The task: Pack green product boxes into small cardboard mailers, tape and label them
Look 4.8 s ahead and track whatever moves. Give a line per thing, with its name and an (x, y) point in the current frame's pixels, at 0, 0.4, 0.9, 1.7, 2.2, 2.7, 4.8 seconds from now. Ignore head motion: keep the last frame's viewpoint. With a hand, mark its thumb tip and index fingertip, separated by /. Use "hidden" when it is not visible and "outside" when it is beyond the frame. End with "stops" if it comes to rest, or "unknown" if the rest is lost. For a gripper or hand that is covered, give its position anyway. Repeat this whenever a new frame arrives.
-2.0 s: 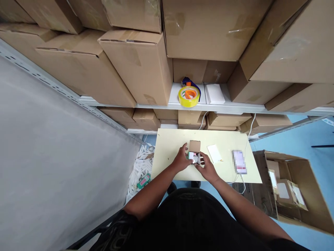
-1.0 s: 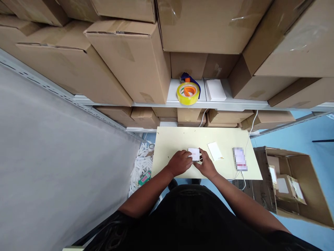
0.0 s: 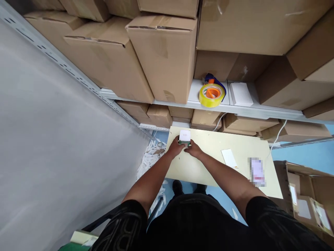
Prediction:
small green and white product box: (185, 138) (183, 131) stops
blue and orange tape dispenser with yellow tape: (212, 92) (212, 92) (212, 92) (212, 92) (210, 94) (224, 138) hidden
left hand: (184, 145)/(182, 136) (182, 139)/(179, 130) (176, 158)/(174, 154) (182, 177)/(182, 172) (175, 192)/(175, 189) (173, 184)/(174, 180) unknown
right hand: (184, 150)/(186, 141) (181, 142)/(185, 135) (194, 159)/(196, 159) (229, 161)/(228, 158) (212, 98)/(219, 94) (230, 144)/(232, 143) unknown

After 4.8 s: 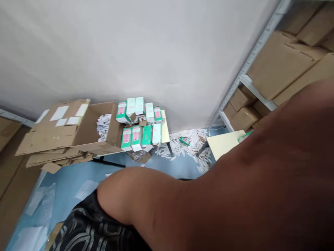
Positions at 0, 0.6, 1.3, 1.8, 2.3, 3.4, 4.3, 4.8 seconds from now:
cardboard mailer box with white labels: (56, 125) (56, 125) (56, 125) (53, 133) (26, 142) (93, 124) (212, 141) (238, 136)

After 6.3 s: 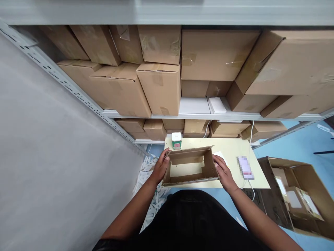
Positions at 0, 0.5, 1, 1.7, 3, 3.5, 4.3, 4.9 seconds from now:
cardboard mailer box with white labels: (190, 166) (191, 165) (194, 164) (191, 172) (189, 174) (190, 172) stops
left hand: (168, 156)/(169, 148) (174, 155)/(169, 144) (171, 166)/(170, 159) (176, 188)/(179, 172) (180, 180)/(181, 168) (170, 159)/(169, 158) (175, 166)/(172, 157) (182, 172)/(185, 171)
right hand: (215, 164)/(211, 156) (216, 165)/(210, 158) (216, 171)/(215, 162) unknown

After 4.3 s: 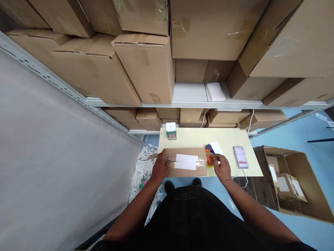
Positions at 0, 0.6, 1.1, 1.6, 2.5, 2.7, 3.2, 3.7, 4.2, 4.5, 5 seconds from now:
blue and orange tape dispenser with yellow tape: (210, 156) (213, 157) (192, 164) (163, 173) (177, 166) (177, 166) (177, 165) (190, 163) (229, 161) (230, 159) (225, 172)
cardboard mailer box with white labels: (185, 162) (186, 163) (180, 167) (178, 173) (177, 171) (178, 170) (180, 167) (187, 166) (189, 162) stops
left hand: (169, 158)/(165, 149) (175, 164)/(179, 163) (169, 161)/(173, 166) (163, 159)/(166, 165) (154, 160)/(157, 166) (158, 160)/(160, 165) (170, 172)/(168, 155) (180, 181)/(175, 157) (180, 179)/(175, 156) stops
right hand: (213, 160)/(213, 155) (216, 157)/(217, 156) (206, 163)/(203, 148) (181, 167)/(180, 156) (192, 167)/(187, 156) (192, 167)/(187, 155) (192, 168)/(188, 157) (201, 168)/(196, 156) (235, 167)/(231, 154) (234, 164)/(231, 153) (222, 169)/(222, 164)

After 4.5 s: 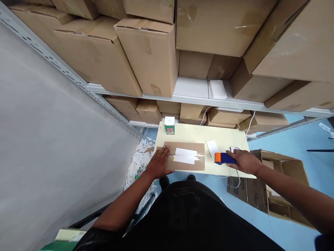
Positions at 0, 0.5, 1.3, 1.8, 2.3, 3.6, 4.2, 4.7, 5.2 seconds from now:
blue and orange tape dispenser with yellow tape: (224, 158) (218, 170) (211, 162) (215, 160) stops
left hand: (173, 172)/(171, 150) (173, 171)/(171, 149) (164, 149)/(167, 148) (160, 159)/(165, 157) (163, 148)/(168, 151) (163, 159)/(164, 157) (167, 169)/(164, 160) (176, 166)/(180, 156) (171, 156)/(172, 141)
right hand: (228, 163)/(227, 152) (216, 168)/(216, 162) (214, 159)/(215, 156) (212, 160)/(204, 158) (207, 148)/(200, 151) (201, 156)/(201, 158) (203, 151)/(203, 155) (204, 149)/(203, 156) (202, 154)/(202, 158)

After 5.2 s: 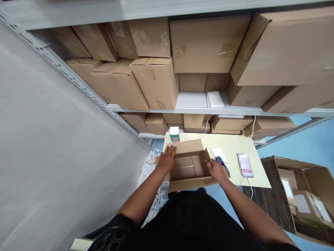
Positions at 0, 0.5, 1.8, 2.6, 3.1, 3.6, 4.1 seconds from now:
cardboard mailer box with white labels: (188, 166) (190, 169) outside outside outside outside hidden
left hand: (177, 163)/(177, 148) (174, 176)/(167, 162) outside unknown
right hand: (207, 161)/(207, 165) (206, 157)/(206, 164) outside outside outside unknown

